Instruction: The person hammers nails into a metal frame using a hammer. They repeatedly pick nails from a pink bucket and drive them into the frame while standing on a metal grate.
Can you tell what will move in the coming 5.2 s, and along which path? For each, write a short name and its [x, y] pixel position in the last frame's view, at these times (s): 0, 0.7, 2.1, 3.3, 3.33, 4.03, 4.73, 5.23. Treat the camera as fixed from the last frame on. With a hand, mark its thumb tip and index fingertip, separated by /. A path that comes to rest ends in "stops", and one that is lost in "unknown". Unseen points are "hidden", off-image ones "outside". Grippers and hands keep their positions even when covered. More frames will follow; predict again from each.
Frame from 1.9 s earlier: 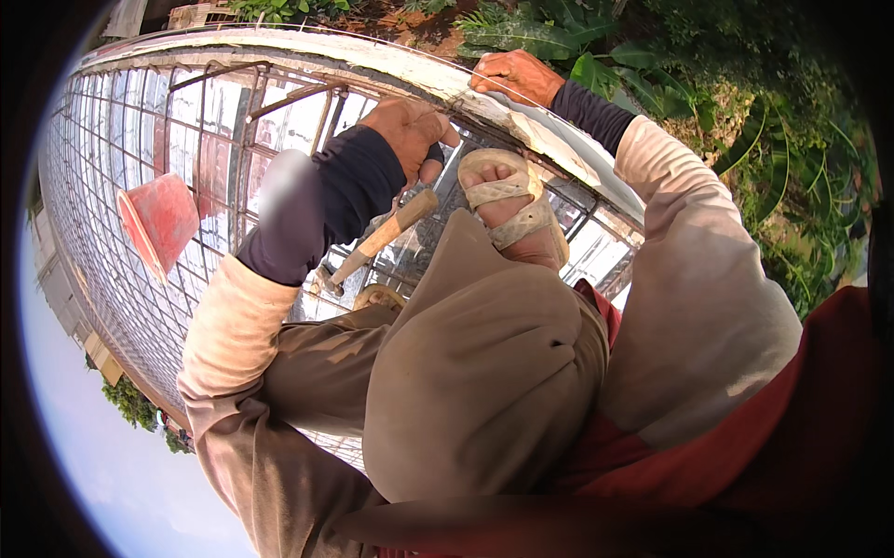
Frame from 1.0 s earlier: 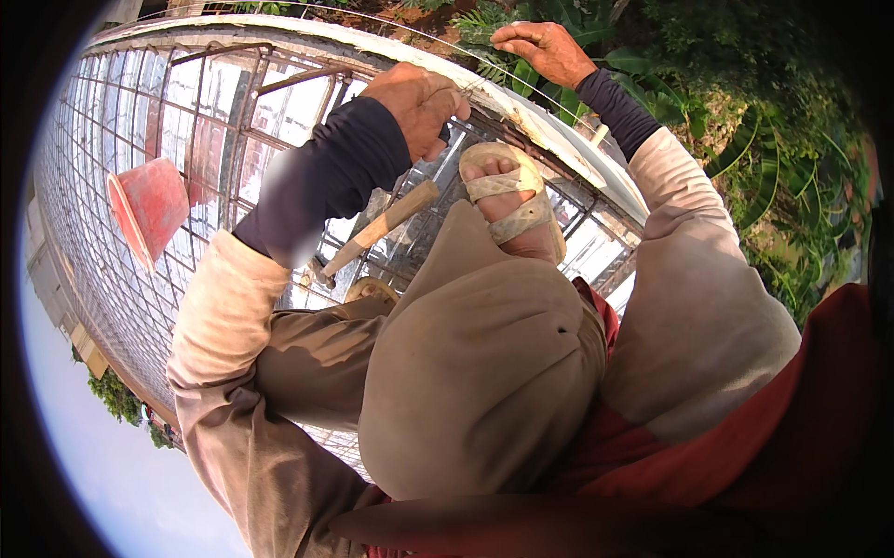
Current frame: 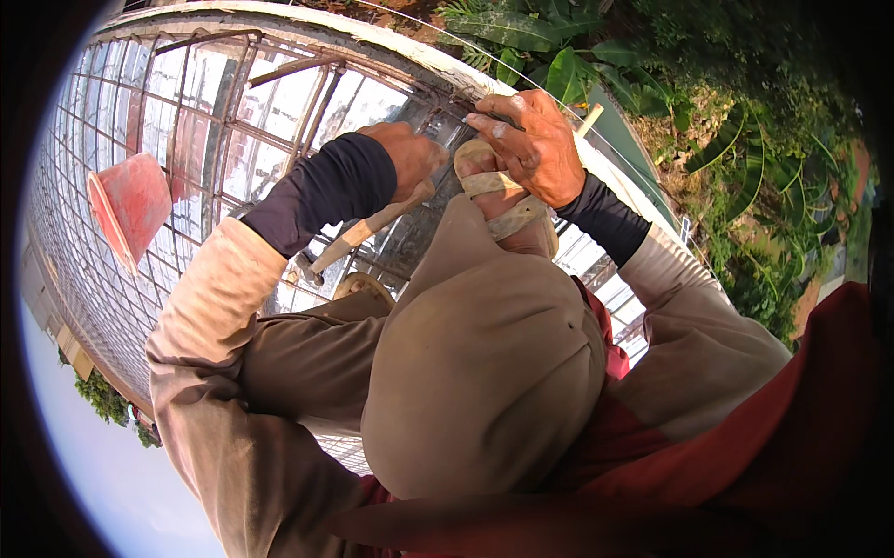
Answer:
thin metal tie wire: [455, 123] [460, 104] [541, 107] [458, 114] [470, 113] [496, 129] [512, 116] [506, 125]
left hand: [417, 169]/[424, 162] [467, 146]/[478, 158] [508, 145]/[529, 131] [433, 135]/[430, 126] [448, 135]/[444, 123] [486, 141]/[485, 143] [512, 149]/[501, 130] [527, 137]/[510, 133]
right hand: [495, 146]/[478, 118] [510, 106]/[493, 93] [550, 86]/[544, 82] [479, 104]/[479, 103] [484, 105]/[485, 103] [496, 136]/[498, 122] [500, 142]/[497, 123] [499, 128]/[497, 120]

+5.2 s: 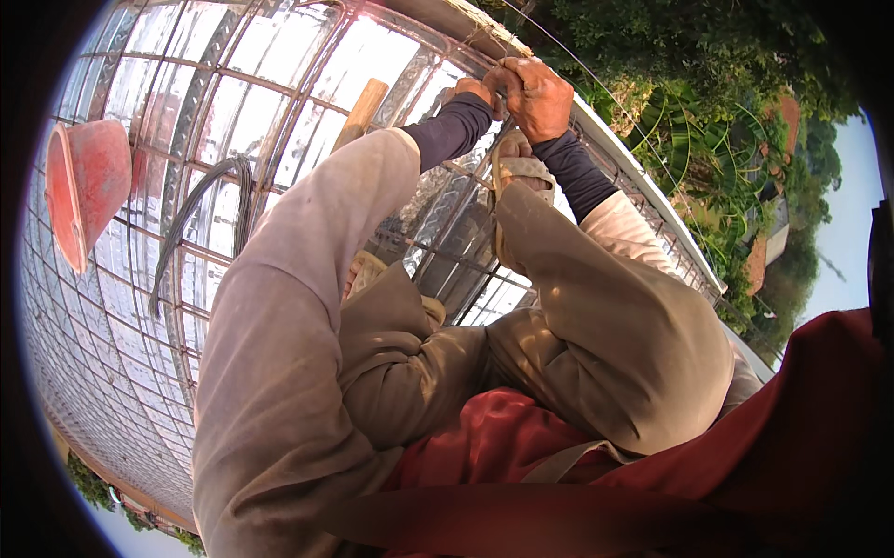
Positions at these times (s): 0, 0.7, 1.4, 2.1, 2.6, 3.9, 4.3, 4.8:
thin metal tie wire: [497, 81] [492, 73] [480, 71] [482, 73] [492, 59] [461, 65] [472, 66] [456, 68]
left hand: [510, 97]/[487, 102] [486, 81]/[470, 107] [472, 93]/[474, 93] [470, 81]/[466, 78] [470, 84]/[474, 89] [440, 92]/[439, 103] [446, 91]/[447, 103] [451, 98]/[455, 105]
right hand: [506, 68]/[505, 61] [502, 73]/[504, 67] [490, 67]/[493, 63] [490, 63]/[494, 66] [524, 44]/[520, 34] [480, 68]/[467, 63] [512, 72]/[499, 69] [468, 48]/[455, 36]

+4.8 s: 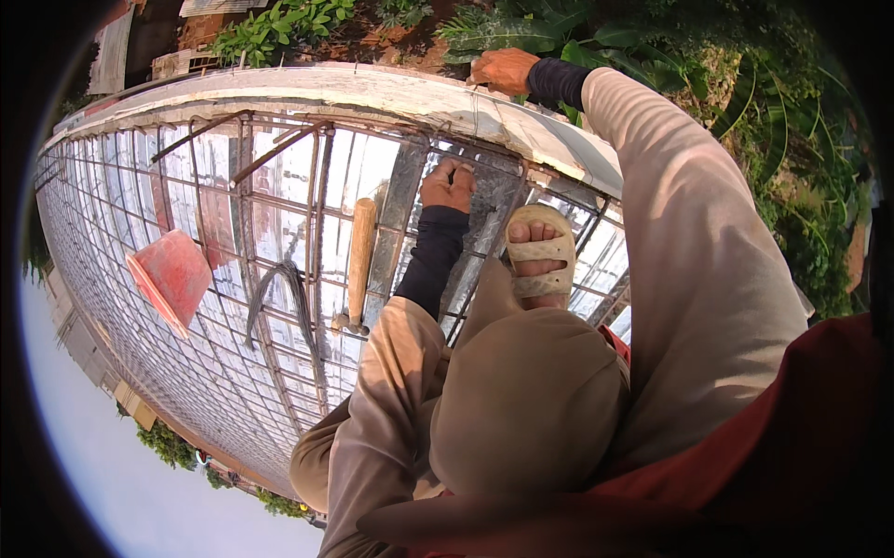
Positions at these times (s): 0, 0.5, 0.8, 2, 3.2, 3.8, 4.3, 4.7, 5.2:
thin metal tie wire: [472, 123] [475, 128] [476, 126] [451, 130] [453, 118] [454, 122] [458, 148] [463, 143] [461, 141]
left hand: [463, 170]/[469, 175] [465, 171]/[470, 181] [465, 168]/[470, 176] [466, 156]/[471, 157] [468, 160]/[472, 161] [462, 160]/[464, 158] [458, 163]/[459, 154] [453, 162]/[448, 161] [455, 163]/[451, 158]
right hand: [488, 87]/[471, 77] [472, 90]/[471, 85] [485, 94]/[480, 89] [498, 145]/[473, 137] [485, 120]/[473, 109] [494, 121]/[482, 111] [491, 200]/[489, 179] [477, 196]/[477, 156] [468, 168]/[463, 149]

